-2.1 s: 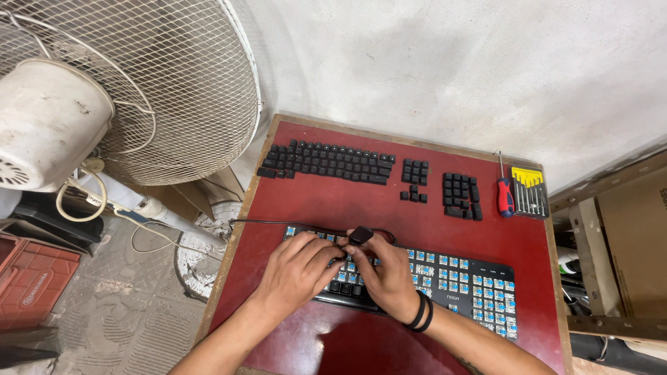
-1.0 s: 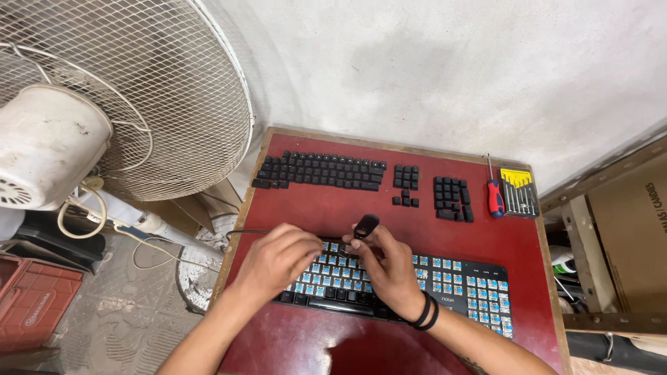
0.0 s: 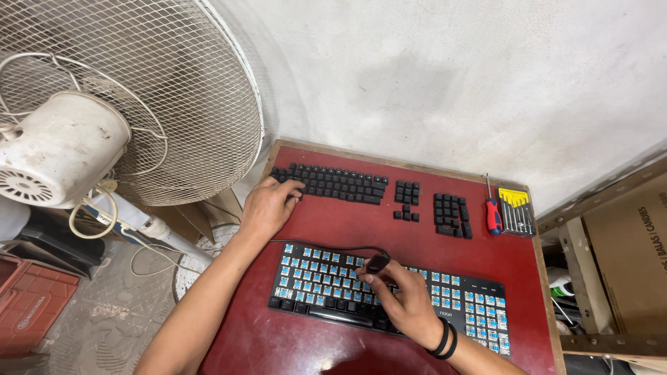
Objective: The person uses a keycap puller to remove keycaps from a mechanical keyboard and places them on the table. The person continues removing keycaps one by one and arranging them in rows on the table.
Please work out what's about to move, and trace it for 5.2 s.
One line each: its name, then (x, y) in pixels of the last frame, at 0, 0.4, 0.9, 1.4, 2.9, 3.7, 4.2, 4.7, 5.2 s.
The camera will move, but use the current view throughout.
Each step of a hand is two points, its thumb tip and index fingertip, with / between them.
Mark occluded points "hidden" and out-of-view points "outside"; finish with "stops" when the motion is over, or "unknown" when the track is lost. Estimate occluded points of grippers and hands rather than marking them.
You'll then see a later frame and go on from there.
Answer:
black-handled wire keycap puller: (375, 265) (386, 258) (342, 282) (336, 294) (364, 255) (379, 241) (373, 260) (374, 259) (383, 252)
black keycap: hidden hidden hidden hidden (350, 265) (331, 248) (307, 209) (303, 194) (308, 195)
left hand: (296, 198)/(302, 185) (298, 204)/(302, 187) (333, 270)/(339, 265) (337, 273)/(339, 268) (348, 275)/(345, 266) (329, 253)/(328, 246) (299, 209)/(297, 217) (302, 195)/(301, 200) (329, 239)/(329, 230)
right hand: (369, 276)/(365, 270) (378, 274)/(379, 254) (340, 293)/(338, 282) (336, 298)/(331, 292) (359, 256)/(350, 239) (373, 253)/(370, 235) (368, 273)/(365, 261) (369, 272)/(366, 261) (373, 268)/(378, 249)

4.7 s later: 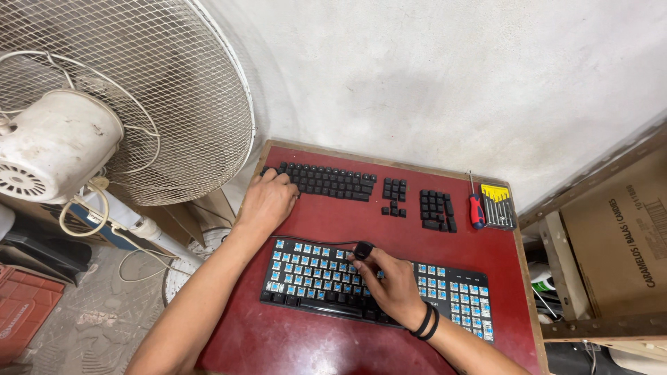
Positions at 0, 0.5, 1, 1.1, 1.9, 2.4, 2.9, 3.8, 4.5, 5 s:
black-handled wire keycap puller: (362, 251) (370, 243) (343, 276) (339, 279) (364, 254) (364, 254) (371, 248) (384, 236) (379, 239) (378, 233)
black keycap: hidden hidden hidden hidden (345, 268) (348, 265) (351, 260) (321, 236) (307, 194) (306, 193)
left hand: (292, 193)/(291, 197) (318, 233)/(318, 225) (335, 269)/(336, 260) (334, 269)/(335, 260) (334, 271)/(335, 262) (349, 275)/(343, 264) (352, 269)/(345, 260) (318, 241)/(319, 236) (304, 198)/(301, 197) (338, 243)/(340, 239)
right hand: (357, 263)/(354, 253) (361, 259)/(366, 241) (339, 289)/(342, 278) (337, 290)/(339, 276) (355, 263)/(355, 259) (358, 257)/(355, 249) (361, 253)/(359, 242) (376, 246)/(375, 236) (370, 253)/(371, 242) (368, 248)/(369, 234)

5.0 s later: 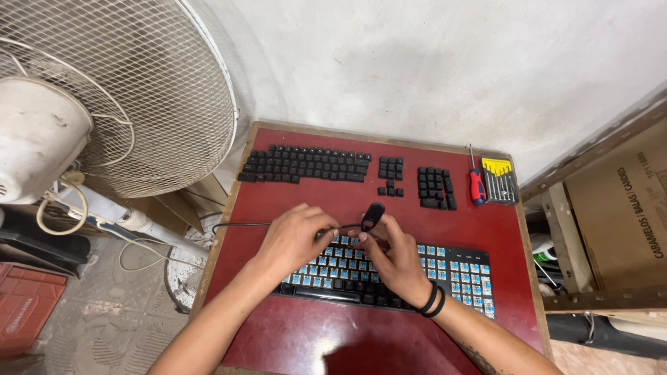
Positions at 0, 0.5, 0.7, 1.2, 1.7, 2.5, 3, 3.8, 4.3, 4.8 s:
black-handled wire keycap puller: (371, 219) (353, 265) (344, 272) (360, 267) (374, 245) (385, 232) (381, 238) (382, 233) (365, 247) (351, 276)
black keycap: hidden hidden hidden hidden (354, 259) (339, 245) (305, 195) (304, 180) stops
left hand: (330, 231)/(332, 226) (339, 249)/(340, 244) (340, 248)/(338, 244) (341, 249)/(339, 246) (353, 264)/(345, 259) (334, 251)/(335, 244) (298, 198)/(299, 198) (314, 200)/(311, 195) (345, 248)/(343, 242) (346, 251)/(345, 243)
right hand: (361, 235)/(362, 221) (347, 276)/(347, 266) (340, 278)/(338, 267) (350, 273)/(345, 270) (363, 250)/(365, 244) (374, 242)/(375, 235) (371, 252)/(372, 247) (372, 248)/(373, 243) (363, 258)/(355, 243) (349, 280)/(346, 271)

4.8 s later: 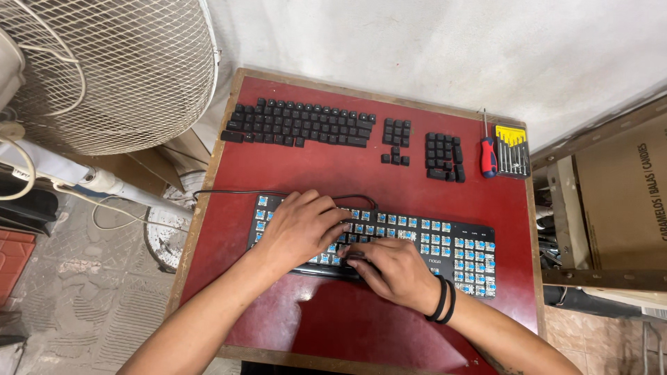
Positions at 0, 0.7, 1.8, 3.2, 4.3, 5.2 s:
black-handled wire keycap puller: (353, 255) (383, 225) (387, 223) (399, 214) (386, 235) (436, 215)
black keycap: hidden (362, 240) (368, 235) (315, 148) stops
left hand: (347, 225)/(345, 217) (353, 252)/(349, 236) (368, 242)/(360, 234) (309, 154)/(312, 150) (355, 236)/(350, 224) (352, 252)/(349, 226)
right hand: (351, 259)/(348, 249) (375, 230)/(377, 227) (381, 228)/(380, 219) (391, 229)/(388, 220) (379, 250)/(376, 236) (416, 235)/(416, 223)

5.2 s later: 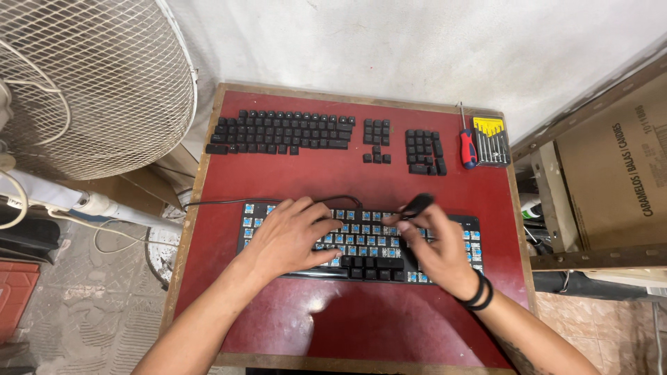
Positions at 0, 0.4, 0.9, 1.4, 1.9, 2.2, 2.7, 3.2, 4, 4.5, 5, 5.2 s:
black-handled wire keycap puller: (414, 208) (521, 220) (508, 208) (477, 188) (344, 220) (341, 233) (371, 201) (369, 208) (381, 190) (374, 194) stops
mechanical keyboard with blue switches: (359, 244) (359, 244) (359, 238) (348, 230) stops
black keycap: hidden hidden hidden hidden hidden hidden (347, 223) (350, 222) (318, 190) (307, 165) (303, 152) (301, 151)
left hand: (338, 252)/(334, 227) (287, 245)/(282, 204) (247, 240)/(247, 193) (285, 229)/(281, 204) (332, 209)/(335, 195) (334, 210)/(334, 196) (331, 205)/(332, 200) (351, 230)/(349, 217) (316, 198)/(314, 191) (306, 170)/(304, 169) (301, 157)/(298, 150) (300, 157)/(298, 150)
right hand: (396, 230)/(395, 218) (509, 230)/(511, 220) (498, 215)/(501, 211) (466, 198)/(470, 197) (341, 234)/(337, 221) (337, 237)/(330, 231) (360, 213)/(358, 209) (364, 216)/(362, 206) (373, 204)/(372, 195) (368, 213)/(368, 202) stops

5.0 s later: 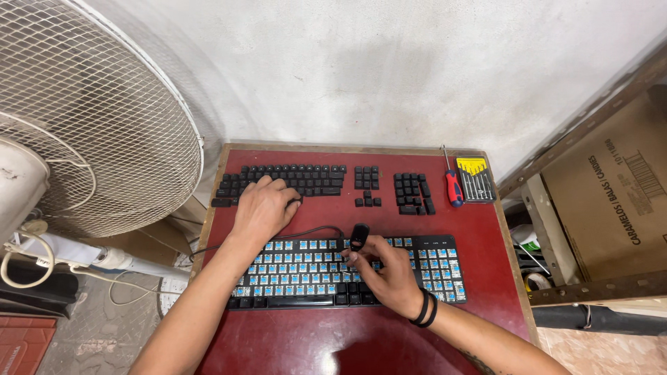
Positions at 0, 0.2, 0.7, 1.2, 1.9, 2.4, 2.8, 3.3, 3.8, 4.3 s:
black-handled wire keycap puller: (357, 237) (357, 237) (357, 243) (339, 281) (360, 251) (364, 250) (368, 246) (375, 238) stops
black keycap: hidden hidden hidden hidden (344, 271) (350, 269) (351, 268) (345, 270) (304, 215) (307, 215)
left hand: (297, 203)/(294, 197) (296, 204)/(294, 198) (333, 268)/(332, 257) (328, 280)/(332, 269) (342, 285)/(341, 273) (349, 281)/(343, 272) (353, 278)/(345, 267) (348, 274)/(345, 265) (298, 220)/(298, 212) (302, 219)/(302, 215)
right hand: (354, 256)/(352, 245) (353, 256)/(352, 245) (351, 259)/(354, 255) (337, 289)/(335, 283) (354, 259)/(352, 253) (355, 256)/(352, 245) (364, 256)/(361, 246) (364, 247)/(363, 238) stops

